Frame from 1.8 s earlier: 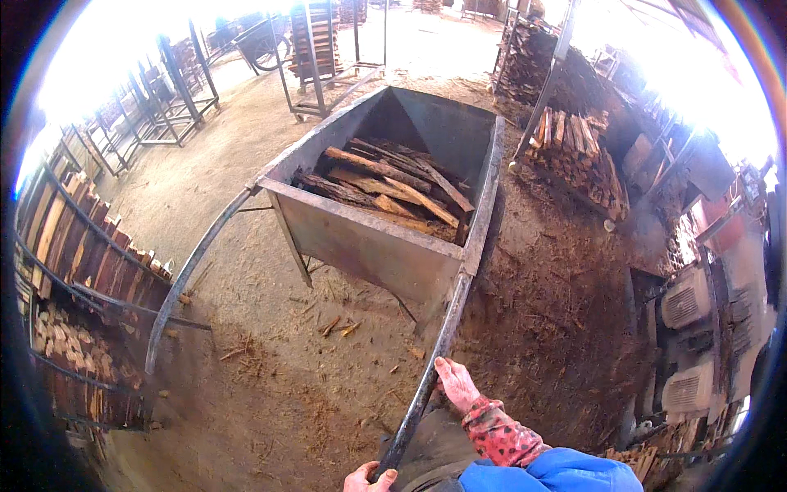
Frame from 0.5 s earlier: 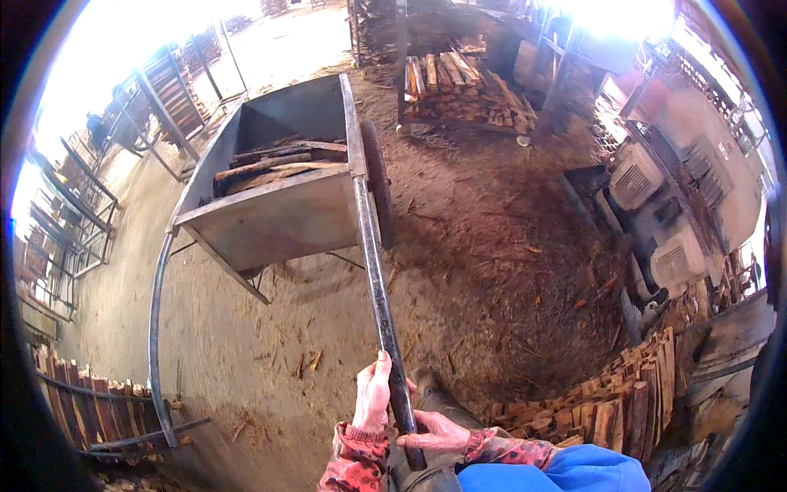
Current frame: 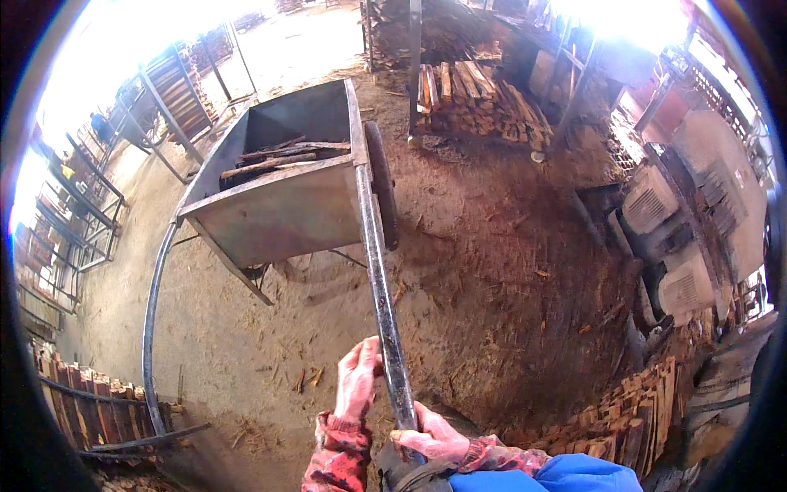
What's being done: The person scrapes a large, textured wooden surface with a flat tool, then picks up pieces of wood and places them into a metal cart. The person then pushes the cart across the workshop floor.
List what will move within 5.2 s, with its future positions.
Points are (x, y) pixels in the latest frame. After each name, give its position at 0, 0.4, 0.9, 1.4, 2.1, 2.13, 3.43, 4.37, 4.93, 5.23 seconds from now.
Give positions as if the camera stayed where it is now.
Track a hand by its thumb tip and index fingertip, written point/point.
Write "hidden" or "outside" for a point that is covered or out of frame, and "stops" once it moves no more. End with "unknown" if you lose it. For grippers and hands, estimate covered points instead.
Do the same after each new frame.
metal two-wheeled cart: (280, 187) (288, 191) (250, 194) (241, 182) (239, 161) (240, 157) (258, 68) (276, 32) (279, 24) (284, 18)
left hand: (368, 344)/(382, 346) (247, 421)/(237, 419) (170, 378)/(155, 385) (190, 393)/(180, 388) (166, 370)/(169, 370) (163, 365)/(167, 365) (179, 186)/(181, 190) (217, 103)/(215, 105) (231, 75)/(229, 76) (237, 63)/(235, 64)
right hand: (394, 435)/(398, 421) (397, 410)/(395, 393) (448, 343)/(438, 330) (474, 327)/(474, 328) (484, 281)/(487, 289) (481, 275)/(484, 283) (365, 113)/(369, 116) (361, 44)/(365, 46) (350, 29)/(353, 32) (346, 21)/(349, 23)

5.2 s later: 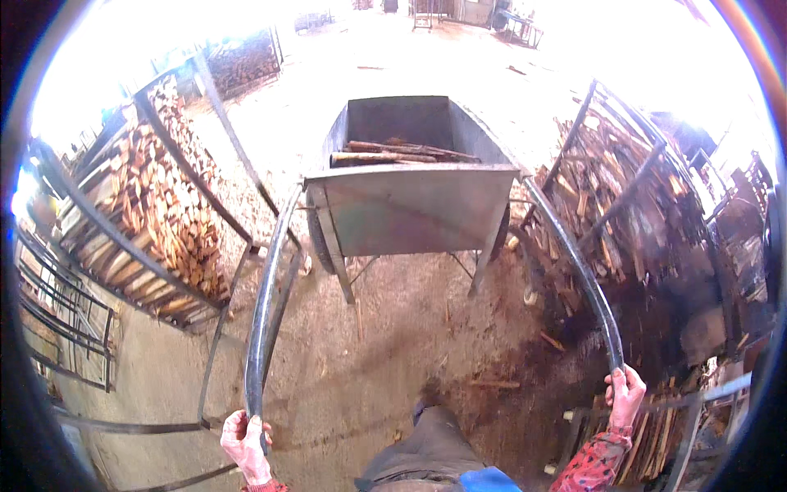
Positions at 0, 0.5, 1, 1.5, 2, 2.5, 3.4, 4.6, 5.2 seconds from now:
metal two-wheeled cart: (407, 178) (396, 92) (390, 60) (389, 45) (384, 30) (392, 24) (384, 16) (386, 12) (387, 9)
left hand: (254, 419)/(248, 415) (263, 259)/(258, 258) (293, 159)/(289, 160) (307, 113)/(304, 114) (313, 73)/(311, 76) (325, 55)/(322, 59) (337, 41)/(335, 42) (354, 29)/(352, 29) (359, 25)/(358, 26)
right hand: (618, 370)/(617, 366) (592, 222)/(592, 226) (534, 138)/(537, 144) (488, 96)/(493, 100) (454, 64)/(457, 68) (440, 52)/(445, 55) (428, 36)/(430, 38) (425, 23)/(427, 25) (423, 19)/(425, 20)

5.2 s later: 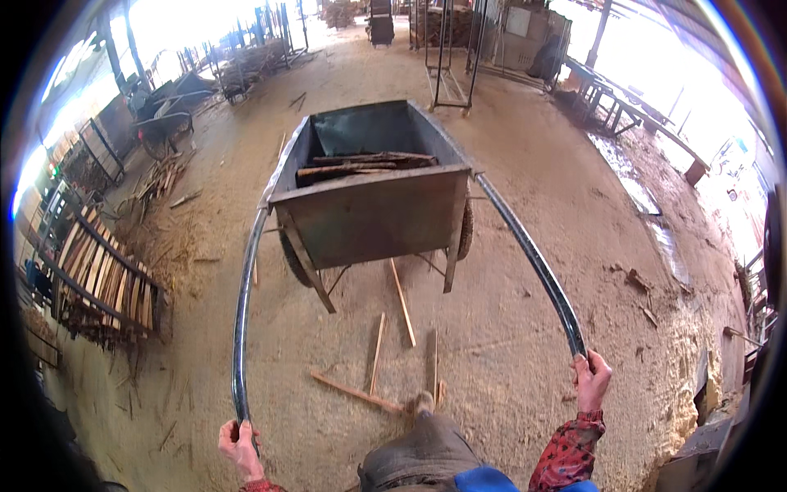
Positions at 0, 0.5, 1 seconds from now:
metal two-wheeled cart: (369, 189) (358, 120) (352, 84)
left hand: (243, 422)/(240, 422) (248, 302)/(245, 304) (272, 205)/(268, 207)
right hand: (581, 356)/(582, 354) (544, 241)/(547, 245) (516, 164)/(518, 172)

